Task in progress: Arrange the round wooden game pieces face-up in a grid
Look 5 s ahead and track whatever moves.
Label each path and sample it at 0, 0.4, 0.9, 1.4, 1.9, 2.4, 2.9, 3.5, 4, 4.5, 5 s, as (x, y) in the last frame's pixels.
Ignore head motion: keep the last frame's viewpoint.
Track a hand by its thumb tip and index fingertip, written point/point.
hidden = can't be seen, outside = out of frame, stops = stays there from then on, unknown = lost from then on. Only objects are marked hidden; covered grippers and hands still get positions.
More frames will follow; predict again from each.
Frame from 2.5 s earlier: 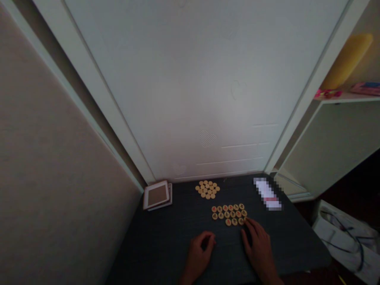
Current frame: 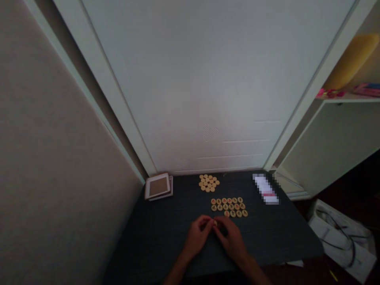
round wooden piece with red character: (214, 223) (213, 224) (212, 220) (210, 219) (212, 220) (213, 221) (214, 221) (212, 220) (215, 223) (219, 222) (221, 216)
right hand: (215, 228)/(213, 223) (214, 229)/(211, 220) (214, 227)/(211, 219) (215, 227)/(210, 218) (216, 225)/(211, 216) (214, 227)/(210, 216) (215, 226)/(210, 217) (214, 229)/(209, 218) (218, 230)/(214, 224) (221, 229)/(217, 223) (225, 229)/(219, 217)

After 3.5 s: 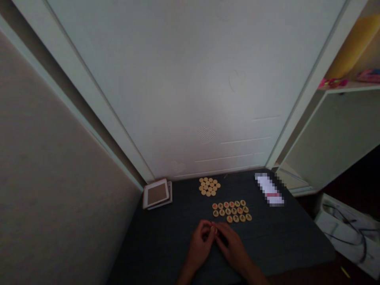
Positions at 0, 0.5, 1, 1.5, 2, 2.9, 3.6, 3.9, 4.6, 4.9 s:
round wooden piece with red character: (214, 228) (218, 230) (222, 229) (224, 222) stops
round wooden piece with black character: (218, 185) (218, 185) (218, 185) (218, 185) (218, 185) (218, 185) (219, 186) (218, 187) (216, 191) (201, 207)
left hand: (216, 228)/(215, 229) (216, 231)/(216, 230) (217, 232)/(217, 234) (216, 231)/(217, 235) (217, 231)/(217, 236) (210, 213)/(211, 215) (220, 189)/(222, 186) (221, 187)/(224, 185) (218, 190)/(219, 188) (200, 207)/(202, 203)
right hand: (216, 237)/(211, 226) (221, 238)/(217, 232) (225, 237)/(219, 230) (229, 236)/(222, 224) (228, 236)/(221, 225) (229, 237)/(223, 230) (232, 231)/(227, 229) (232, 229)/(227, 226) (232, 231)/(227, 229) (231, 233)/(227, 230)

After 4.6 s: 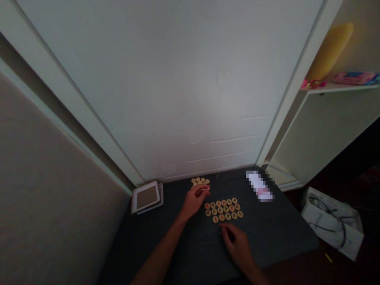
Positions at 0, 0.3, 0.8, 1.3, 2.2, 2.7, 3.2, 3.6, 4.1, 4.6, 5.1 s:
round wooden piece with black character: (208, 191) (192, 209) (199, 223) (205, 230) (205, 232) (205, 233) (204, 233) (205, 232) (205, 232) stops
left hand: (209, 190)/(210, 187) (190, 208)/(193, 204) (200, 226)/(198, 219) (208, 228)/(206, 228) (206, 229)/(204, 234) (208, 233)/(205, 232) (207, 233)/(206, 232) (207, 233)/(206, 231) (207, 234)/(206, 230) (206, 233)/(207, 230) (210, 237)/(210, 229)
right hand: (223, 229)/(219, 228) (223, 232)/(219, 229) (219, 235)/(214, 230) (210, 237)/(205, 227) (208, 240)/(204, 231) (208, 239)/(204, 231) (208, 239)/(205, 231) (208, 239)/(204, 231) (207, 240)/(204, 232) (207, 238)/(204, 230) (211, 232)/(208, 230)

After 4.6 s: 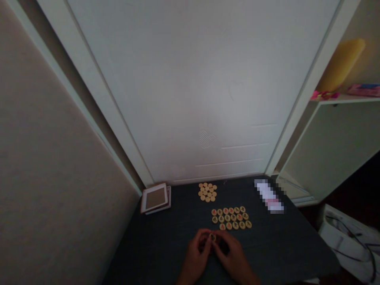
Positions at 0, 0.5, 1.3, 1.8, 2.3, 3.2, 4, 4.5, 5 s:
round wooden piece with black character: (213, 237) (215, 238) (216, 237) (217, 236) (215, 229) stops
round wooden piece with red character: (202, 198) (202, 198) (202, 198) (202, 198) (202, 198) (202, 198) (201, 201) (200, 223) (217, 243)
left hand: (214, 237)/(215, 234) (217, 242)/(217, 235) (215, 242)/(218, 235) (217, 242)/(218, 232) (215, 233)/(216, 227) (215, 232)/(217, 230) (202, 208)/(206, 202) (202, 227)/(204, 224) (219, 245)/(219, 244)
right hand: (214, 243)/(211, 235) (218, 237)/(215, 235) (218, 237)/(216, 236) (221, 234)/(218, 235) (233, 230)/(231, 229) (229, 237)/(221, 227) (230, 235)/(224, 230) (230, 238)/(224, 232) (218, 249)/(215, 245)

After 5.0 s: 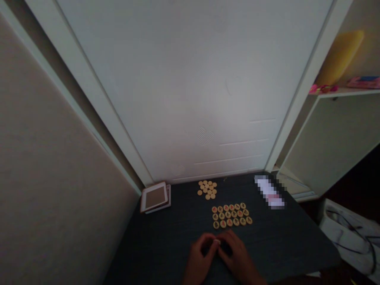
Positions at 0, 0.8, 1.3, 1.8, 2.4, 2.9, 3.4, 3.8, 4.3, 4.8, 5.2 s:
right hand: (218, 247)/(215, 243) (219, 246)/(214, 237) (219, 247)/(213, 236) (219, 249)/(212, 235) (218, 246)/(213, 234) (220, 239)/(218, 239) stops

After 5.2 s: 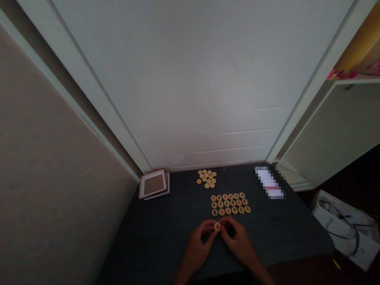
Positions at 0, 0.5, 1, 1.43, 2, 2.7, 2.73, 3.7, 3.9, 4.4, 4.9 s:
round wooden piece with red character: (217, 226) (217, 227) (217, 226) (218, 227) (215, 226) (214, 225) (215, 226) (257, 197) (255, 199) (253, 213) (242, 187)
right hand: (219, 226)/(218, 226) (218, 226)/(218, 227) (218, 226)/(218, 227) (218, 226)/(217, 226) (217, 229)/(217, 228) (216, 229)/(213, 224) (216, 229)/(214, 224) (259, 200)/(257, 195) (257, 201)/(256, 196) (255, 213)/(253, 210) (243, 186)/(242, 188)

